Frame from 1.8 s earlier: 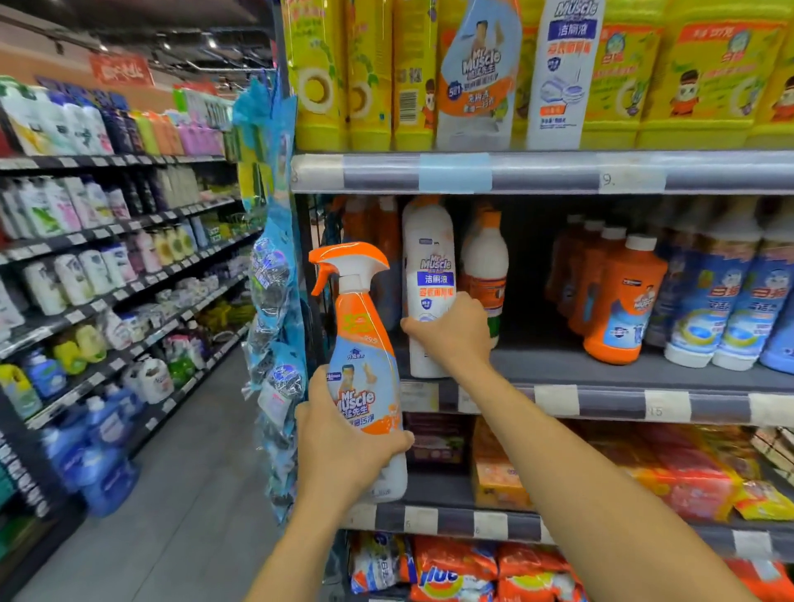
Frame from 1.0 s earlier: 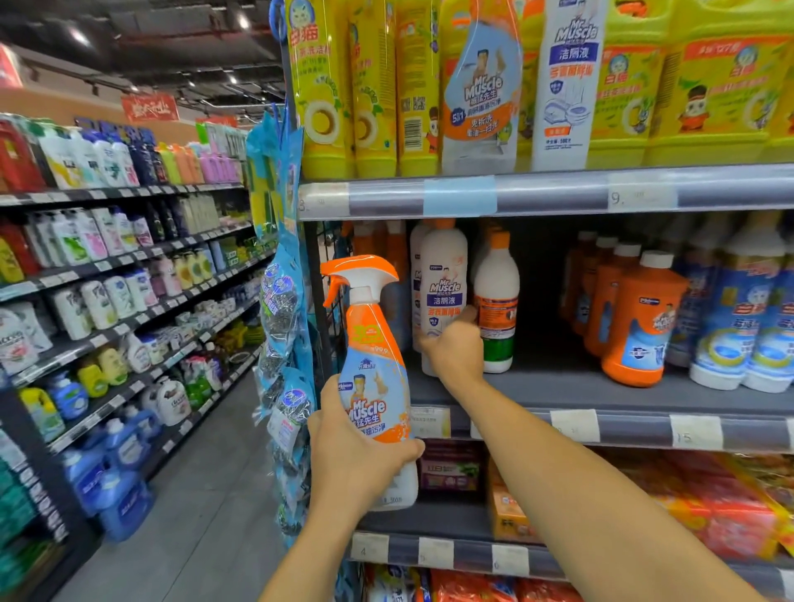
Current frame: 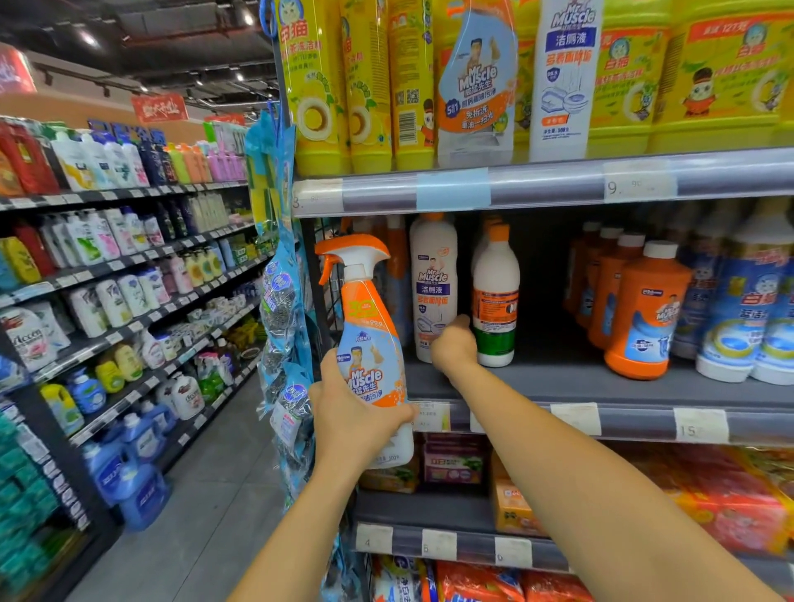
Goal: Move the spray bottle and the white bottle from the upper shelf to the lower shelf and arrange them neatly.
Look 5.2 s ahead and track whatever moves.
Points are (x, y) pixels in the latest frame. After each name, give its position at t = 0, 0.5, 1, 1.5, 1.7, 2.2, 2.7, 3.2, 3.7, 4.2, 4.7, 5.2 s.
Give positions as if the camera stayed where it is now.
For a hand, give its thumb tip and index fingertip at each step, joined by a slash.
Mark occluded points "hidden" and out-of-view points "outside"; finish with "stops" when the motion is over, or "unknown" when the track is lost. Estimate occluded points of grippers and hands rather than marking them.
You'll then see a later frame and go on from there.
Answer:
orange-trigger spray bottle: (370, 354) (380, 316) (378, 294) (377, 291) (377, 290) (377, 289) (402, 290) stops
orange-trigger spray bottle: (476, 70) (476, 70) (476, 70) (476, 70) (476, 70) (476, 70) (476, 70) (476, 70) (476, 70) (475, 58) (467, 70) (478, 40)
white Mr Muscle bottle with orange cap: (566, 56) (566, 56) (566, 56) (566, 56) (566, 56) (566, 56) (566, 56) (566, 56) (566, 56) (569, 47) (554, 60) (570, 40)
left hand: (414, 408)/(351, 349) (423, 366)/(363, 312) (417, 337)/(363, 306) (412, 333)/(347, 291) (412, 332)/(347, 291) (414, 335)/(349, 295) (455, 405)/(420, 373) (632, 416)/(581, 374) (611, 154)/(563, 158) (510, 47)/(462, 31) (521, 49)/(455, 18) (541, 22)/outside
right hand: (437, 339)/(454, 327) (446, 358)/(456, 349) (448, 421)/(459, 385) (446, 421)/(460, 385) (446, 420)/(460, 383) (445, 420)/(460, 383) (492, 413)/(484, 371) (690, 372)/(661, 340) (712, 122)/(706, 117) (562, 68)/(592, 52) (526, 87)/(593, 49) (527, 69)/(596, 41)

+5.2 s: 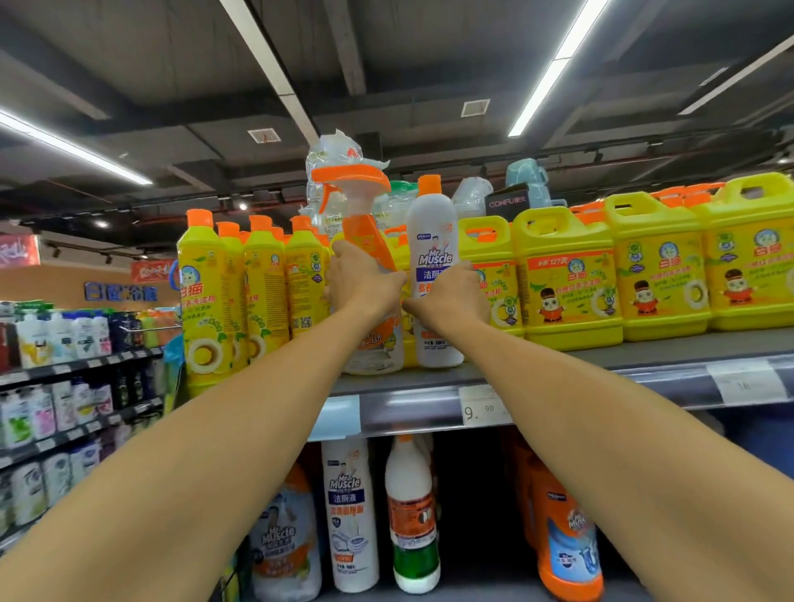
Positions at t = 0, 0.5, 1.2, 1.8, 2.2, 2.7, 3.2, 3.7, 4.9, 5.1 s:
orange-trigger spray bottle: (365, 273) (347, 221) outside outside outside outside outside (266, 598) (282, 513) (284, 512)
white Mr Muscle bottle with orange cap: (435, 273) (508, 200) outside outside (353, 548) (344, 507) stops
left hand: (403, 269)/(348, 251) (417, 203)/(342, 182) outside outside outside/(224, 594) outside/(233, 581) outside/(242, 578) (305, 584)/(263, 549) (318, 510)/(266, 492) (320, 514)/(268, 483)
right hand: (400, 299)/(454, 275) (462, 249)/(502, 218) outside outside (314, 588)/(368, 545) (307, 541)/(362, 509) (309, 552)/(364, 512) (350, 585)/(384, 553) outside outside

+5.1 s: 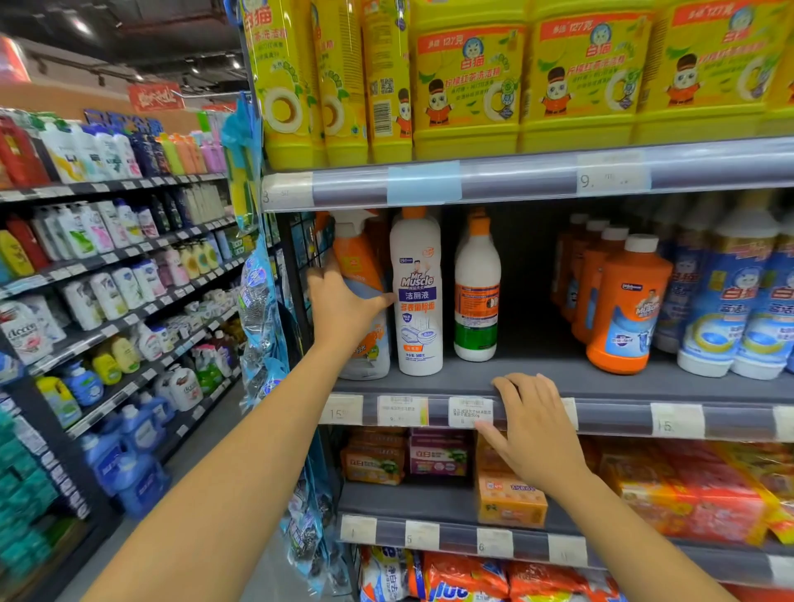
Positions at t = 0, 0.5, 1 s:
left hand: (399, 290)/(346, 265) (397, 363)/(326, 295) (390, 352)/(322, 306)

